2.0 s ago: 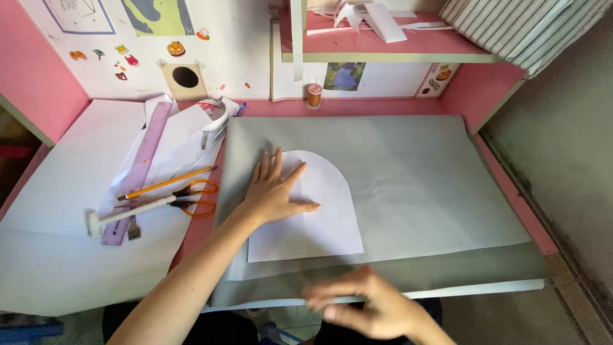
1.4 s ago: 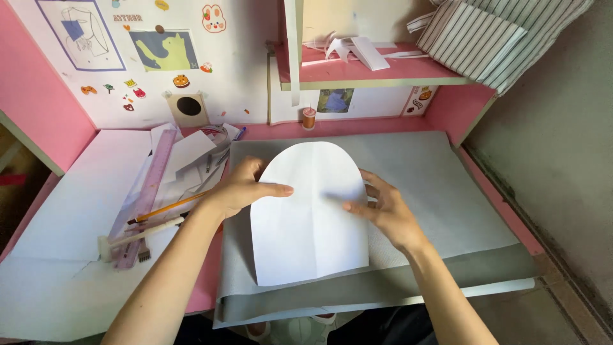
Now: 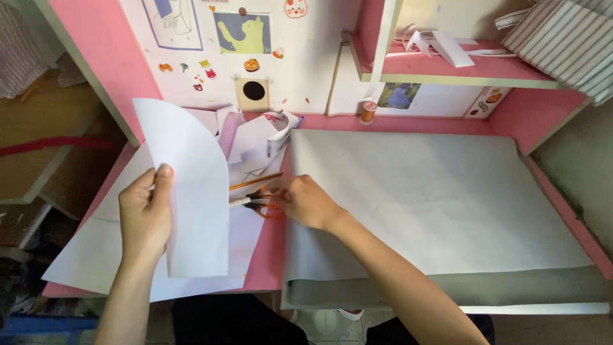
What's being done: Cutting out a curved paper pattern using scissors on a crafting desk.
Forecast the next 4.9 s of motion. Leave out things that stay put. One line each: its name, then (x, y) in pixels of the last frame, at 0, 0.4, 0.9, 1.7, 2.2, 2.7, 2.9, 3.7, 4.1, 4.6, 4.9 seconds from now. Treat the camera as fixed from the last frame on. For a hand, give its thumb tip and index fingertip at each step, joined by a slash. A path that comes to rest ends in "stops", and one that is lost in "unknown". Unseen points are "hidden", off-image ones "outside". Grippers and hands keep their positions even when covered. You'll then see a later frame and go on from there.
white curved paper pattern: (193, 187) (208, 211) (254, 216) (362, 217) (365, 213) (359, 216) (359, 216) (358, 216) (353, 215) (354, 215) (358, 216)
orange-handled scissors: (253, 202) (259, 200) (313, 189) (404, 186) (403, 187) (398, 192) stops
left hand: (161, 171)/(173, 193) (179, 195)/(192, 205) (242, 160)/(246, 164) (377, 180)/(367, 183) (381, 181)/(375, 179) (376, 177)/(365, 186) stops
right hand: (274, 199)/(269, 191) (276, 200)/(260, 183) (335, 187)/(328, 187) (404, 205)/(383, 191) (399, 207)/(385, 186) (394, 212)/(384, 191) (394, 213)/(384, 192) (393, 212)/(381, 193) (394, 213)/(383, 189) (398, 216)/(383, 193) (399, 215)/(383, 192)

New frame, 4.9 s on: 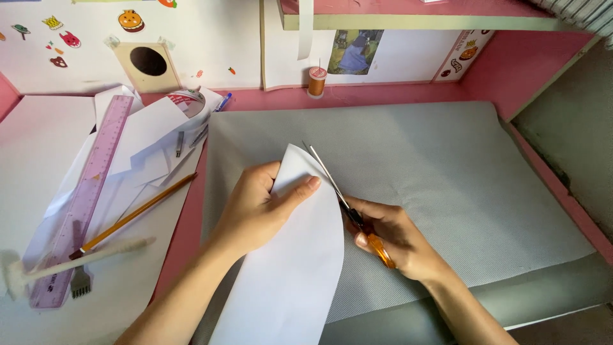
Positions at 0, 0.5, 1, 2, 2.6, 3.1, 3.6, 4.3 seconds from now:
white curved paper pattern: (289, 251) (293, 254) (286, 255) (286, 269) (307, 287) (310, 299) (313, 305) (320, 309)
orange-handled scissors: (347, 208) (348, 208) (346, 206) (356, 214) (377, 247) (383, 258) (394, 265) (400, 274)
left hand: (320, 181)/(299, 206) (323, 185)/(304, 207) (322, 187)/(300, 210) (331, 210)/(307, 226) (352, 228)/(312, 241) (358, 240)/(322, 250) (364, 251)/(323, 258) (369, 261)/(333, 268)
right hand: (354, 236)/(331, 201) (351, 235)/(328, 196) (352, 236)/(335, 201) (362, 241)/(335, 208) (381, 280)/(353, 234) (383, 294)/(365, 245) (404, 297)/(378, 249) (406, 311)/(371, 254)

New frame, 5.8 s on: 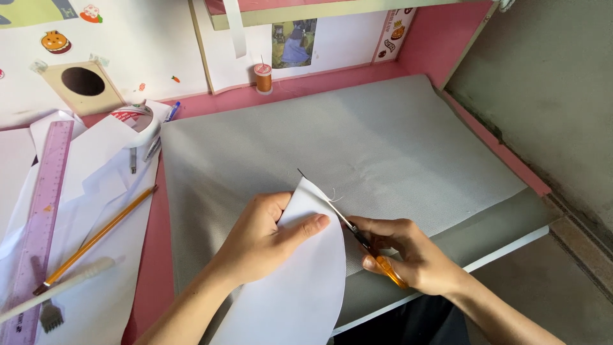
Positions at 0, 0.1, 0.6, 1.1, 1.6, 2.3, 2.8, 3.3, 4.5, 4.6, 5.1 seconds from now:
white curved paper pattern: (293, 278) (293, 278) (292, 283) (292, 284) (289, 279) (301, 251) (310, 221) (307, 222) (314, 238) (314, 238) (312, 230)
orange-handled scissors: (352, 230) (353, 230) (360, 235) (367, 235) (364, 226) (357, 196) (369, 219) (363, 237) (365, 219) (364, 218) (367, 225)
left hand: (328, 219)/(301, 238) (327, 221)/(301, 239) (329, 227)/(302, 243) (331, 230)/(294, 240) (327, 226)/(290, 236) (298, 182)/(302, 167) (312, 201)/(305, 207) (307, 196)/(288, 161) (323, 218)/(307, 171) (323, 219)/(306, 169) (319, 210)/(301, 168)
right hand: (358, 259)/(334, 220) (360, 260)/(333, 224) (366, 263)/(342, 223) (371, 260)/(347, 227) (373, 249)/(348, 228) (336, 224)/(339, 205) (358, 240)/(351, 229) (359, 261)/(338, 236) (355, 244)/(342, 218) (355, 244)/(345, 219) (359, 256)/(344, 232)

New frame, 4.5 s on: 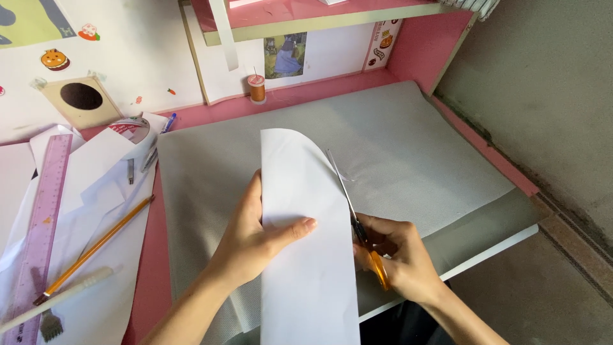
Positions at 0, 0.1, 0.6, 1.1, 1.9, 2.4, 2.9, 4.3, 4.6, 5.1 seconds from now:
orange-handled scissors: (355, 222) (355, 222) (357, 228) (355, 241) (353, 237) stops
left hand: (314, 222)/(298, 178) (315, 223)/(298, 176) (310, 215)/(293, 175) (305, 207)/(284, 171) (307, 212)/(285, 170) (305, 210)/(285, 168) (307, 211)/(285, 167) (312, 219)/(295, 174) stops
right hand: (346, 247)/(334, 222) (347, 247)/(337, 223) (350, 258)/(336, 235) (345, 261)/(329, 239) (340, 258)/(325, 229) (338, 260)/(332, 225) (339, 257)/(332, 225) (339, 251)/(327, 227) (338, 252)/(328, 231) (344, 251)/(333, 224)

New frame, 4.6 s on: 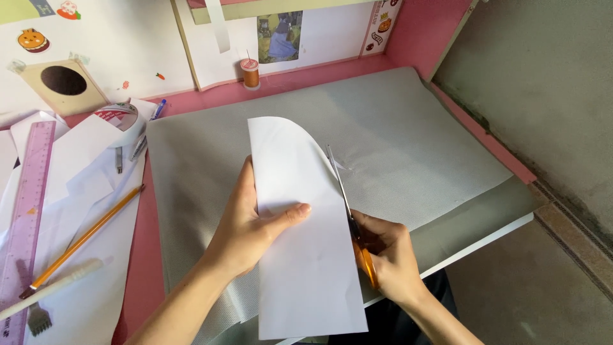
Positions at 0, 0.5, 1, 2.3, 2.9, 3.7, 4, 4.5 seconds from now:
left hand: (309, 206)/(289, 159) (310, 208)/(291, 162) (309, 208)/(290, 162) (311, 211)/(292, 164) (310, 212)/(292, 162) (310, 213)/(292, 158) (312, 214)/(293, 163) (314, 219)/(298, 166)
right hand: (336, 241)/(325, 220) (342, 240)/(330, 213) (337, 241)/(326, 213) (346, 239)/(327, 218) (341, 238)/(331, 211) (342, 237)/(332, 215) (342, 244)/(333, 231) (347, 236)/(332, 214)

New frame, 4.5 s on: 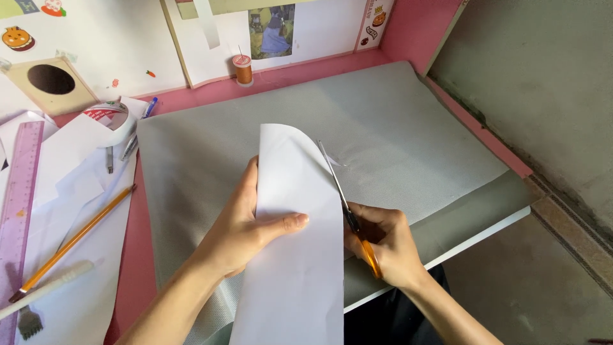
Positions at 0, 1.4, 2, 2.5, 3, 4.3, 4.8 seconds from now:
orange-handled scissors: (349, 215) (352, 216) (352, 211) (354, 210) (354, 212) (355, 214) (366, 218)
left hand: (306, 217)/(291, 163) (305, 209)/(294, 165) (307, 214)/(298, 166) (310, 216)/(301, 170) (311, 218)/(303, 167) (311, 224)/(305, 169) (315, 230)/(313, 171)
right hand: (342, 234)/(326, 211) (342, 228)/(331, 218) (344, 233)/(333, 224) (343, 234)/(333, 218) (342, 235)/(335, 222) (347, 232)/(344, 230) (357, 234)/(359, 240)

